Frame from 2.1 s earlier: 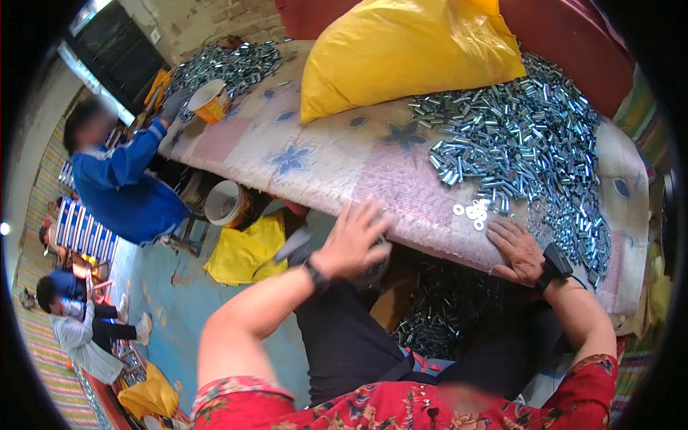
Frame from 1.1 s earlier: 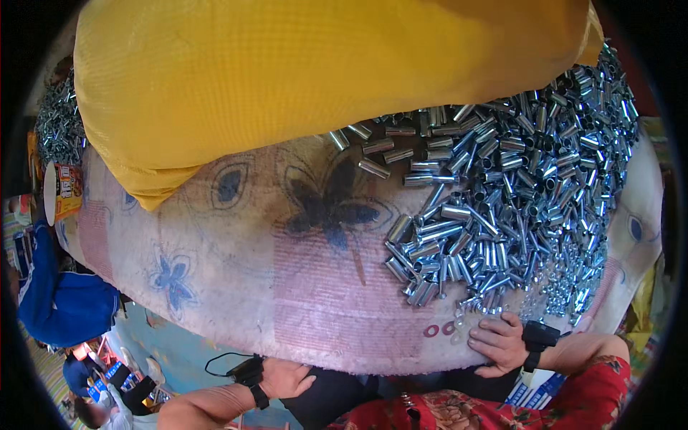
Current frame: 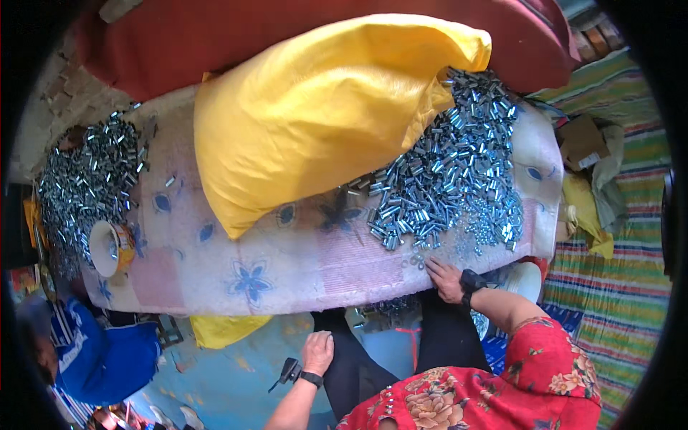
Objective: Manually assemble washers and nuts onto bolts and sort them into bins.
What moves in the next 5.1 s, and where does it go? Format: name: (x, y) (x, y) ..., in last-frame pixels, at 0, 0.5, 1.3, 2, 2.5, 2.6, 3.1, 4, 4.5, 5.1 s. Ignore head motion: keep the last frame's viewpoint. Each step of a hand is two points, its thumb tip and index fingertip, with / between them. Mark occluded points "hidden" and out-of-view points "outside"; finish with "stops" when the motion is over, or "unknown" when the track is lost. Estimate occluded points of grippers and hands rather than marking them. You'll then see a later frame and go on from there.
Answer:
yellow woven sack: (323, 116) (323, 116) (340, 112) (177, 122) (211, 87) (204, 85) (205, 105) stops
left hand: (329, 337)/(326, 334) (368, 68)/outside (293, 35)/(287, 54) (122, 167)/(134, 164) (180, 78)/(181, 86) (169, 67)/(165, 76) (225, 176)/(195, 157) (318, 83)/(299, 86) (381, 157)/(373, 124) (296, 143)/(286, 135)
right hand: (439, 288)/(427, 269) (409, 276)/(411, 271) (447, 99)/(433, 90) (173, 16)/(183, 3) (277, 19)/(282, 10) (305, 45)/(308, 20) (450, 214)/(447, 202) (461, 234)/(474, 225) stops

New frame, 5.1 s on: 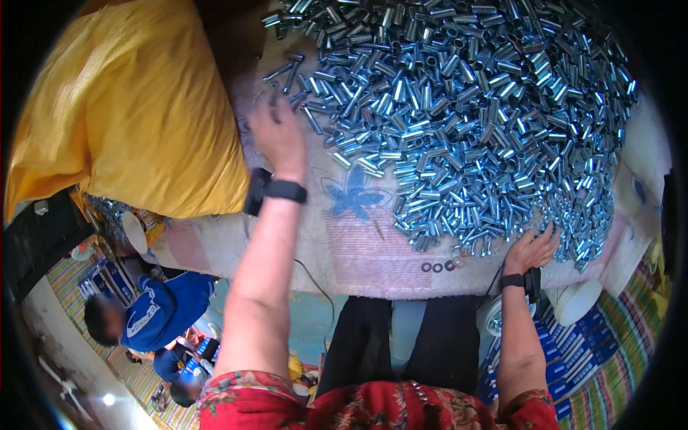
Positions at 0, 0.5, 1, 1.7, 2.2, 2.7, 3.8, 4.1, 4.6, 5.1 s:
left hand: (287, 100)/(275, 90) (371, 88)/(359, 83) (474, 217)/(474, 173) (345, 89)/(337, 72) (427, 197)/(426, 170) (383, 295)/(389, 278) (377, 350)/(368, 338) (357, 380)/(352, 373) (360, 378)/(356, 372) (343, 331)/(334, 324)
right hand: (533, 230)/(552, 223) (534, 229)/(552, 221) (535, 225)/(552, 219) (530, 220)/(552, 216) (532, 222)/(553, 218) (533, 226)/(553, 220) (548, 287)/(545, 291) (549, 356)/(552, 359) (557, 319)/(556, 324) (542, 298)/(545, 289)

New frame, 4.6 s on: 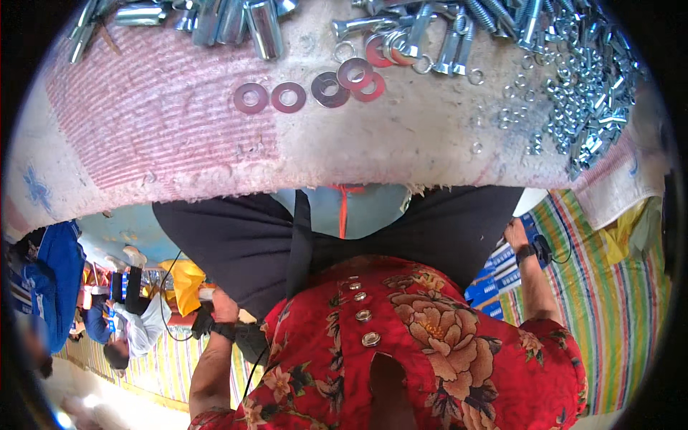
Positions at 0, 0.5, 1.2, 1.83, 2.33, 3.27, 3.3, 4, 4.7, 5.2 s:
steel bolt: hidden hidden hidden hidden hidden hidden hidden hidden (439, 260) (415, 252)
steel sleeve tube: hidden hidden hidden hidden hidden hidden hidden (213, 239) (412, 286) (415, 276)
left hand: (244, 289)/(239, 281) (195, 234)/(179, 227) (202, 218)/(202, 211) (262, 294)/(260, 288) (347, 297)/(348, 287) (60, 111)/(59, 88) (60, 114)/(57, 89) unknown
right hand: (503, 219)/(500, 224) (492, 189)/(497, 177) (482, 201)/(481, 198) (419, 233)/(422, 228) (386, 221)/(389, 216) unknown

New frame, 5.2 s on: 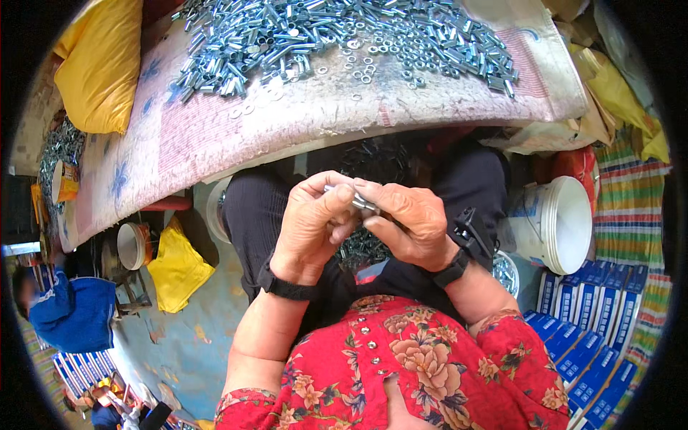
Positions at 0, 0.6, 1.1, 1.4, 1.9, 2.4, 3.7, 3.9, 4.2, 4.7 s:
steel bolt: (363, 203) (295, 182) (278, 168) (267, 129) (278, 141) (282, 142) (292, 125) (309, 123) (330, 125) (351, 134)
steel sleeve tube: (353, 199) (291, 189) (271, 175) (261, 136) (275, 146) (276, 149) (284, 134) (301, 132) (320, 133) (333, 135)
flat steel washer: hidden (290, 98) (290, 98) (290, 98) (295, 95) (300, 93) (318, 106) (322, 108) (335, 111) (358, 138)
left hand: (345, 187)/(355, 190) (285, 168)/(313, 174) (269, 171)/(292, 157) (255, 132)/(278, 119) (272, 143)/(285, 130) (278, 145)/(291, 132) (291, 135)/(304, 123) (307, 134)/(319, 124) (328, 138)/(338, 126) (350, 148)/(350, 131)
right hand: (365, 217)/(364, 192) (284, 94)/(286, 88) (283, 84)/(275, 78) (284, 87)/(277, 85) (283, 92)/(288, 90) (293, 91)/(291, 88) (298, 82)/(288, 76) (313, 104)/(296, 98) (337, 113)/(314, 91) (354, 129)/(371, 89)

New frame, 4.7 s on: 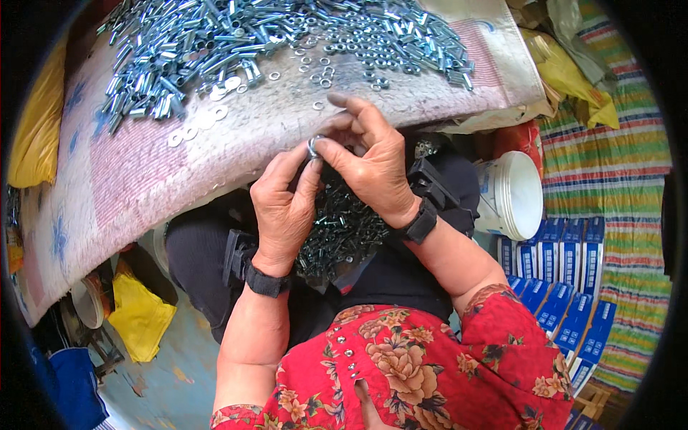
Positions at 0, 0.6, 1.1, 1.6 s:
steel bolt: (316, 148) (323, 144) (320, 152) (344, 184)
steel sleeve tube: (306, 154) (318, 154) (326, 170) (335, 189)
flat steel washer: (316, 147) (321, 148) (318, 154) (338, 186)
small spring washer: (317, 143) (322, 146) (320, 152) (342, 184)
steel hex nut: hidden (371, 98) (323, 147) (350, 180)
left hand: (317, 164)/(314, 144) (318, 164)/(317, 146) (314, 171)/(313, 153) (333, 199)/(334, 178)
right hand: (322, 143)/(336, 94) (378, 109)/(367, 95) (333, 159)/(330, 138) (366, 74)/(349, 94)

